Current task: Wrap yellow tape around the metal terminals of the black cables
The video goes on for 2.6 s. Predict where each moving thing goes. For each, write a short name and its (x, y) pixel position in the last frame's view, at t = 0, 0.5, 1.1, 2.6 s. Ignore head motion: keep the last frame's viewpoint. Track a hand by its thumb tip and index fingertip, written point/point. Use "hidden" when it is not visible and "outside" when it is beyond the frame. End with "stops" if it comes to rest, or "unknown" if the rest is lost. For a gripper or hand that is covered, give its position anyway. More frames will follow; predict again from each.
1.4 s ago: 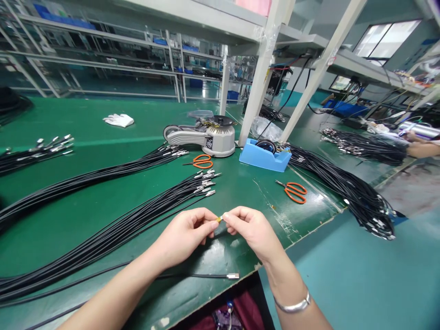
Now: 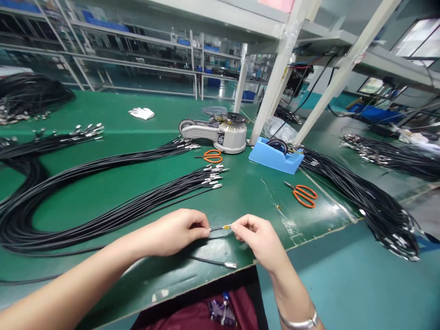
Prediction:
black cable with metal terminal: (228, 226) (231, 227) (228, 224) (222, 280)
left hand: (209, 231)/(206, 239) (229, 231)/(223, 237) (227, 228)/(223, 236) (212, 191)/(211, 193)
right hand: (233, 226)/(235, 234) (235, 225)/(238, 234) (232, 221)/(235, 231) (249, 260)/(249, 272)

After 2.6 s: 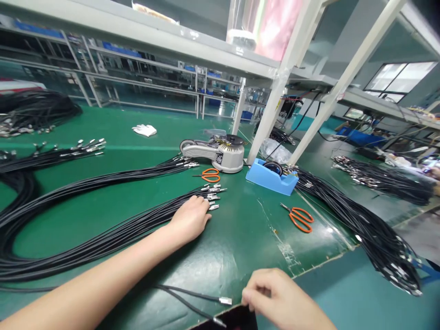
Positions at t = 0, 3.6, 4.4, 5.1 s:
black cable with metal terminal: (212, 208) hidden (215, 219) (215, 218)
piece of yellow tape: hidden hidden (224, 149) (230, 173)

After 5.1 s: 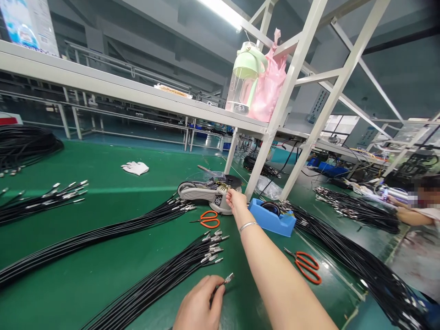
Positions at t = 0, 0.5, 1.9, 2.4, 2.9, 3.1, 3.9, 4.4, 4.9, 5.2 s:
black cable with metal terminal: (228, 279) (229, 271) (248, 312) (251, 314) (251, 314) (250, 312) (244, 308) (244, 309) (245, 308) (252, 324)
piece of yellow tape: (238, 220) (255, 262) (250, 324) (252, 323) (250, 319) (250, 317) (243, 312) (243, 313) (244, 311) (251, 325)
left hand: (221, 287)/(228, 290) (230, 280)/(229, 278) (235, 323)/(247, 321) (236, 329)/(249, 326) outside outside/(253, 326) (237, 316)/(238, 320) (241, 314)/outside (246, 314)/outside outside

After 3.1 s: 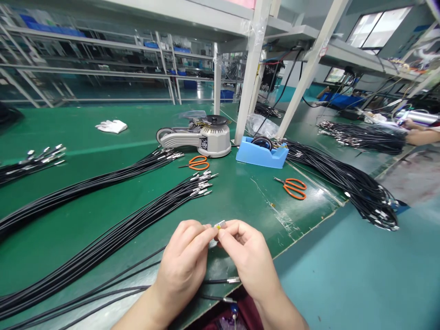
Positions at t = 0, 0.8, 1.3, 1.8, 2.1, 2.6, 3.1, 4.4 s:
black cable with metal terminal: (219, 225) (216, 223) (217, 223) (217, 223) (220, 231) (225, 236) (231, 240) (237, 250)
piece of yellow tape: (218, 227) (216, 226) (215, 226) (215, 224) (218, 232) (223, 239) (229, 241) (236, 251)
left hand: (205, 238)/(220, 233) (210, 228)/(212, 231) (212, 227)/(212, 238) (215, 226)/(211, 241) (218, 239)/(212, 256) (224, 242)/(216, 259) (226, 248)/(231, 248) (234, 252)/(228, 268)
right hand: (218, 232)/(222, 243) (217, 231)/(216, 236) (218, 231)/(216, 236) (218, 229)/(215, 236) (223, 235)/(223, 243) (232, 239)/(226, 237) (235, 238)/(237, 243) (243, 248)/(245, 256)

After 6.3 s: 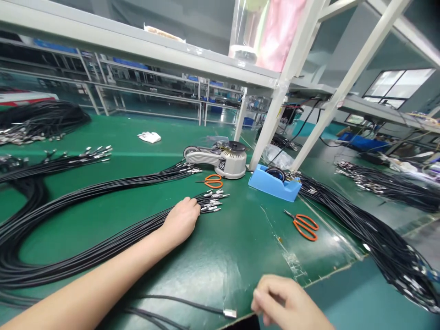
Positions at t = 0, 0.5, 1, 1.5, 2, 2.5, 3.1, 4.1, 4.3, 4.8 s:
black cable with metal terminal: (205, 209) (210, 203) (207, 212) (205, 209) (204, 213) (202, 212) (220, 224) (226, 228) stops
piece of yellow tape: hidden hidden hidden hidden (229, 151) (225, 152) (223, 231) stops
left hand: (200, 212)/(198, 219) (201, 214)/(205, 211) (199, 217)/(202, 223) (197, 216)/(203, 215) (198, 213)/(201, 214) (199, 211)/(203, 216) (216, 229)/(219, 232) (214, 235)/(219, 240) (213, 236)/(222, 240) (214, 236)/(225, 237)

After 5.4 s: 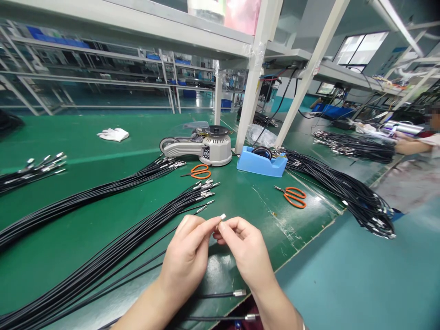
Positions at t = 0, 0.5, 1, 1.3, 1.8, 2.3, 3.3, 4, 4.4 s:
black cable with metal terminal: (221, 217) (220, 219) (215, 216) (216, 217) (218, 219) (218, 219) (218, 245) (230, 245) (231, 247)
piece of yellow tape: (220, 222) (219, 223) (216, 220) (216, 220) (216, 221) (216, 221) (217, 246) (229, 246) (230, 247)
left hand: (209, 231)/(223, 220) (213, 226)/(216, 230) (209, 226)/(212, 229) (210, 227)/(213, 229) (215, 223)/(214, 235) (217, 225)/(212, 238) (218, 250)/(211, 266) (232, 247)/(228, 264) (211, 239)/(216, 236)
right hand: (221, 224)/(218, 232) (220, 227)/(217, 230) (229, 228)/(224, 219) (219, 223)/(217, 228) (221, 225)/(218, 232) (220, 225)/(219, 232) (223, 245)/(218, 246) (234, 245)/(232, 248) (235, 245)/(237, 252)

